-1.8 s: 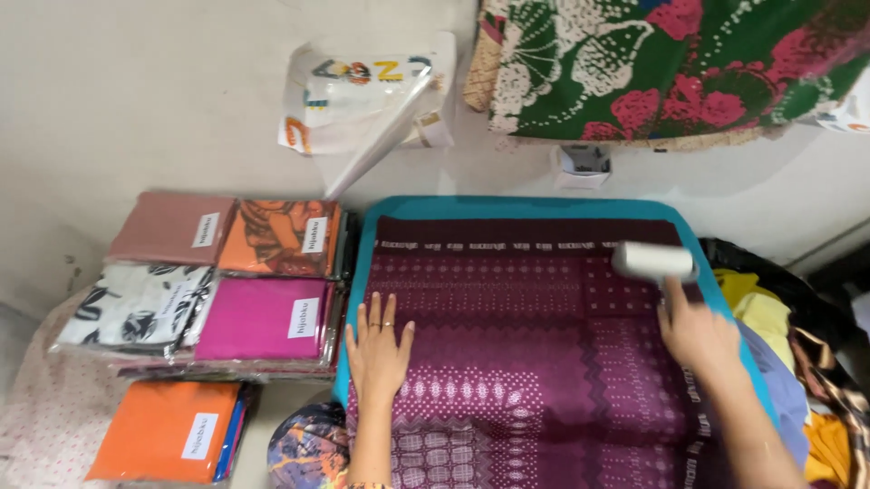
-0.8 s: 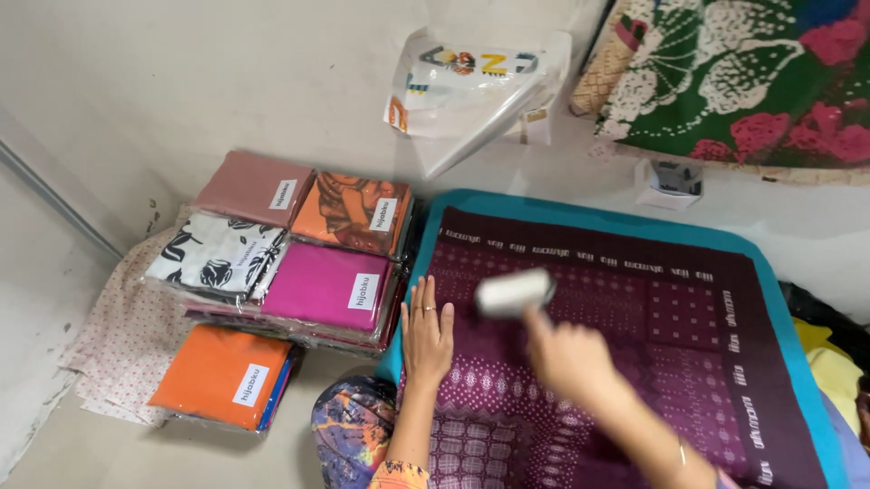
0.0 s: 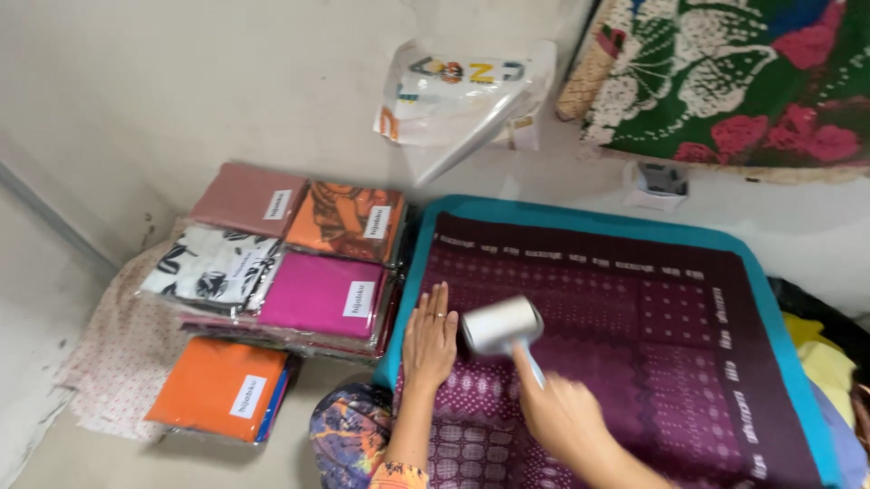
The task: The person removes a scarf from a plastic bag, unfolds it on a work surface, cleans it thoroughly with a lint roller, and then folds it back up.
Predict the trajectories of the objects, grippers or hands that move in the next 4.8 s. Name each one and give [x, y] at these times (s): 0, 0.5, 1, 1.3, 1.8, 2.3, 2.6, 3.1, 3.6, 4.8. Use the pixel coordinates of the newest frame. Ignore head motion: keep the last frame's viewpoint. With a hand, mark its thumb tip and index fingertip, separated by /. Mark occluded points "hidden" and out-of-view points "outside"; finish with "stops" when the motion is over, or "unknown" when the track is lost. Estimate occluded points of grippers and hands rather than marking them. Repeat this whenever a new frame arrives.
purple patterned scarf: [595, 359] [585, 373] [584, 377] [589, 379] [583, 378] [576, 375] [582, 373] [587, 386] [588, 443] [643, 374]
lint roller with gray handle: [511, 340] [709, 273] [766, 384] outside outside outside stops
left hand: [455, 315]/[443, 285] [469, 322]/[443, 290] [468, 322]/[443, 290] [465, 325]/[441, 292] [457, 318]/[435, 292] [436, 256]/[424, 251] [443, 237]/[445, 234] [428, 260]/[430, 251] [405, 383]/[411, 385] [416, 205]/[411, 192]
right hand: [532, 392]/[520, 342] [701, 305]/[712, 271] [754, 430]/[768, 394] outside outside [750, 302]/[756, 293] [712, 297]/[735, 308] [740, 297]/[747, 288] [807, 464]/[795, 452] outside

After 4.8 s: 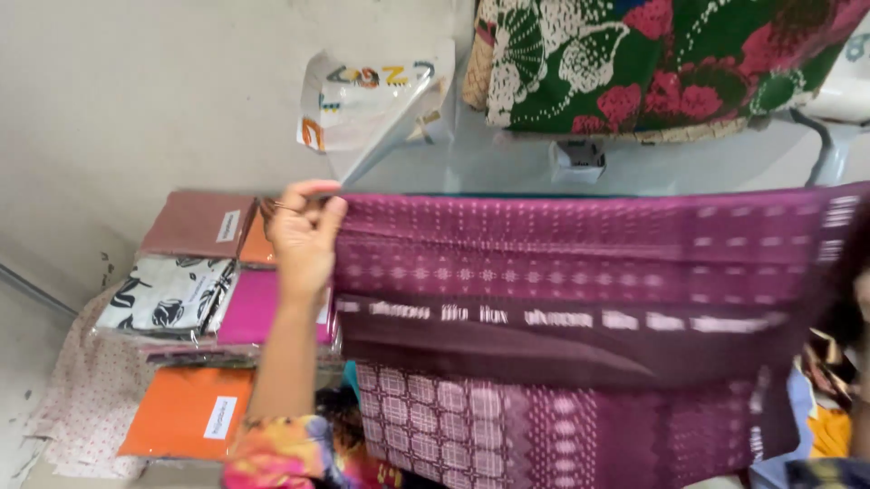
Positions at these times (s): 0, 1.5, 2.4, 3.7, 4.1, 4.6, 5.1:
purple patterned scarf: [578, 333] [542, 329] [540, 313] [547, 309] [540, 314] [533, 317] [531, 317]
lint roller with gray handle: [837, 129] [837, 129] [602, 208] [481, 278] [537, 231] [631, 227] [649, 268]
left hand: [343, 203]/[335, 191] [382, 234]/[386, 230] [377, 274]/[366, 260] [408, 281]/[392, 264] stops
right hand: [813, 212]/[796, 219] [666, 245]/[664, 233] [619, 262]/[641, 230] [494, 317]/[503, 286] [546, 263]/[555, 238] [633, 258]/[646, 238] [654, 299]/[665, 276]

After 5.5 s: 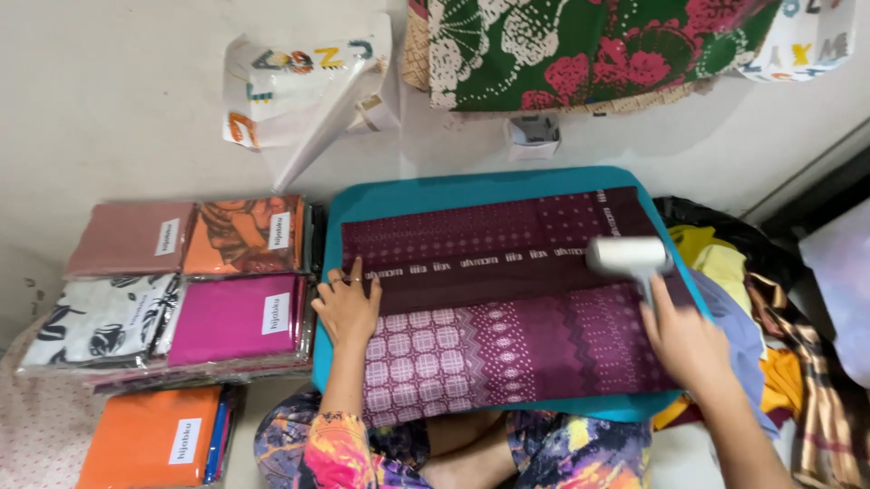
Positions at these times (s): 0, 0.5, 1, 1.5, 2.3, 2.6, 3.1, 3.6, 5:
purple patterned scarf: [514, 299] [522, 297] [523, 298] [522, 300] [534, 298] [529, 298] [522, 298] stops
lint roller with gray handle: [635, 269] [641, 327] [452, 345] [461, 371] [389, 258] [420, 240] [536, 229] [605, 252] [526, 273]
left hand: [376, 279]/[356, 259] [404, 306]/[389, 279] [359, 308]/[369, 280] [356, 310]/[366, 285] [384, 307]/[366, 291] [384, 309]/[371, 284] [391, 310]/[368, 283] [389, 311]/[367, 284] [379, 309]/[364, 286]
right hand: [643, 312]/[652, 281] [671, 383]/[666, 335] [498, 383]/[475, 344] [513, 401]/[486, 365] [403, 290]/[401, 265] [436, 276]/[434, 247] [546, 262]/[551, 239] [613, 288]/[622, 260] [540, 311]/[543, 280]

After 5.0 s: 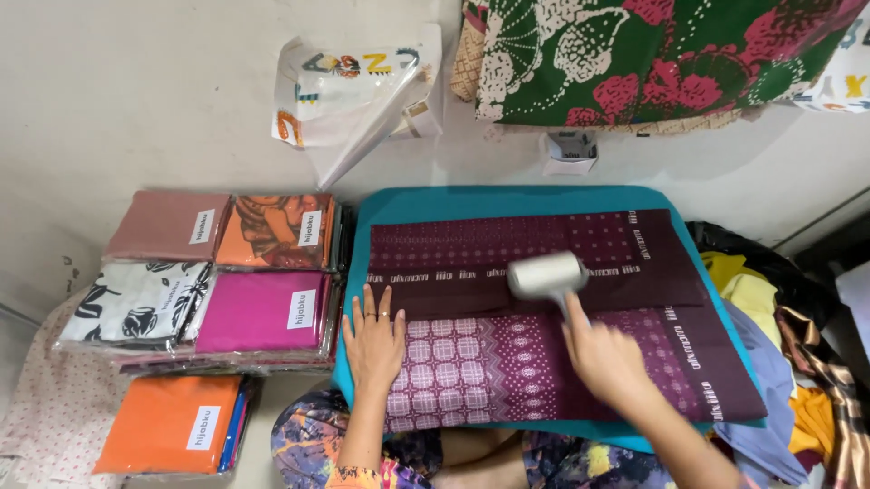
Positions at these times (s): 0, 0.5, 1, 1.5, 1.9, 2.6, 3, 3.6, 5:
purple patterned scarf: [544, 315] [550, 314] [557, 316] [556, 321] [549, 319] [551, 321] [552, 323] [547, 315] [531, 269]
lint roller with gray handle: [555, 289] [435, 310] [393, 302] [408, 351] [510, 424] outside outside [834, 147] [834, 147]
left hand: [402, 314]/[388, 289] [372, 314]/[371, 296] [352, 313]/[357, 299] [377, 309]/[396, 292] [457, 336]/[451, 302] [463, 351]/[451, 311] [474, 417]/[458, 345] [385, 418]/[413, 399] [374, 238]/[381, 235]
right hand: [566, 329]/[571, 297] [464, 346]/[459, 308] [420, 336]/[414, 296] [441, 400]/[430, 359] [553, 459]/[536, 411] outside [826, 195]/[862, 174] [748, 439]/[737, 380] [659, 216]/[663, 225]

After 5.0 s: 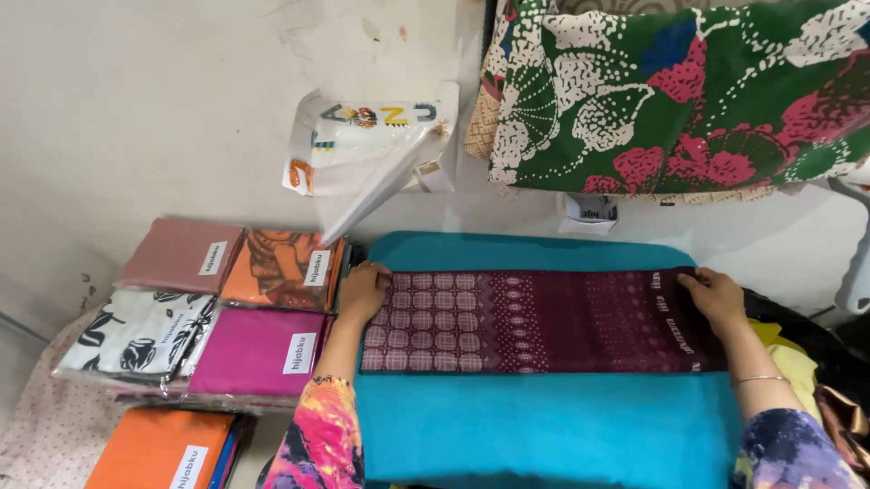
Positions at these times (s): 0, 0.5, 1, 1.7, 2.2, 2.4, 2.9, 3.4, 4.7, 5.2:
purple patterned scarf: [541, 321] [544, 326] [582, 359] [553, 383] [562, 383] [563, 380] [559, 386] [561, 386] [569, 374] [568, 375]
lint roller with gray handle: [859, 238] [859, 238] [859, 238] [859, 238] [859, 238] [859, 238] [859, 238] hidden [508, 381] [603, 368]
left hand: [380, 277]/[388, 274] [392, 282]/[394, 281] [354, 350]/[355, 338] [393, 320]/[390, 317] [475, 370]/[471, 345] [463, 364]/[458, 335] [438, 355]/[429, 323] [386, 334]/[398, 308] [453, 348]/[438, 313] [454, 353]/[434, 316]
right hand: [680, 273]/[685, 283] [668, 276]/[678, 284] [842, 360]/[826, 334] [705, 324]/[716, 321] [490, 415]/[482, 370] [525, 372]/[522, 333] [844, 301]/[832, 304] unknown

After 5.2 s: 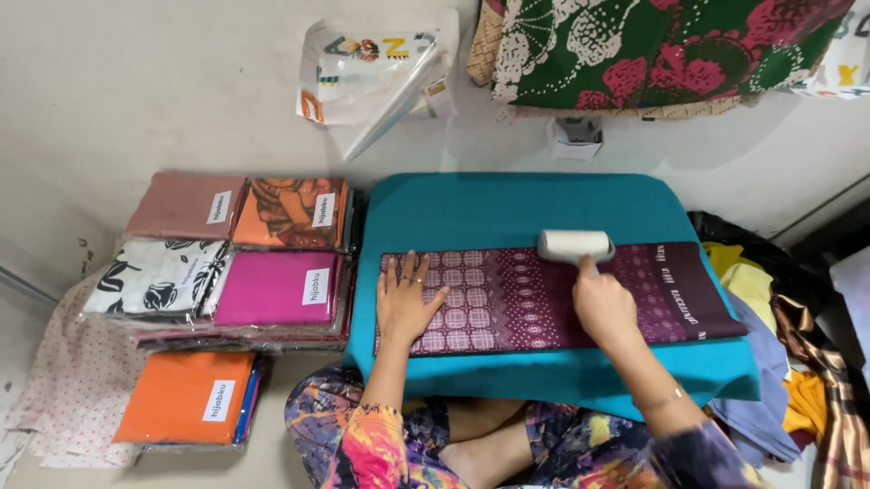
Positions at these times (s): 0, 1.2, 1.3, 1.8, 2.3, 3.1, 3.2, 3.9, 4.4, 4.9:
lint roller with gray handle: [580, 258] [693, 292] [683, 262] [604, 285] [470, 320] [591, 260] [609, 258] [689, 247] outside [855, 102]
left hand: [447, 290]/[425, 259] [443, 290]/[423, 260] [443, 290]/[424, 260] [442, 289]/[422, 259] [393, 273]/[402, 250] [441, 286]/[425, 260] [440, 287]/[425, 260] [437, 287]/[422, 260] [437, 289]/[421, 262] [415, 274]/[411, 253]
right hand: [584, 288]/[590, 261] [690, 332]/[695, 302] [681, 296]/[684, 270] [607, 331]/[608, 295] [486, 365]/[477, 325] [597, 300]/[601, 265] [613, 298]/[617, 264] [680, 285]/[684, 257] outside [807, 160]/[853, 120]

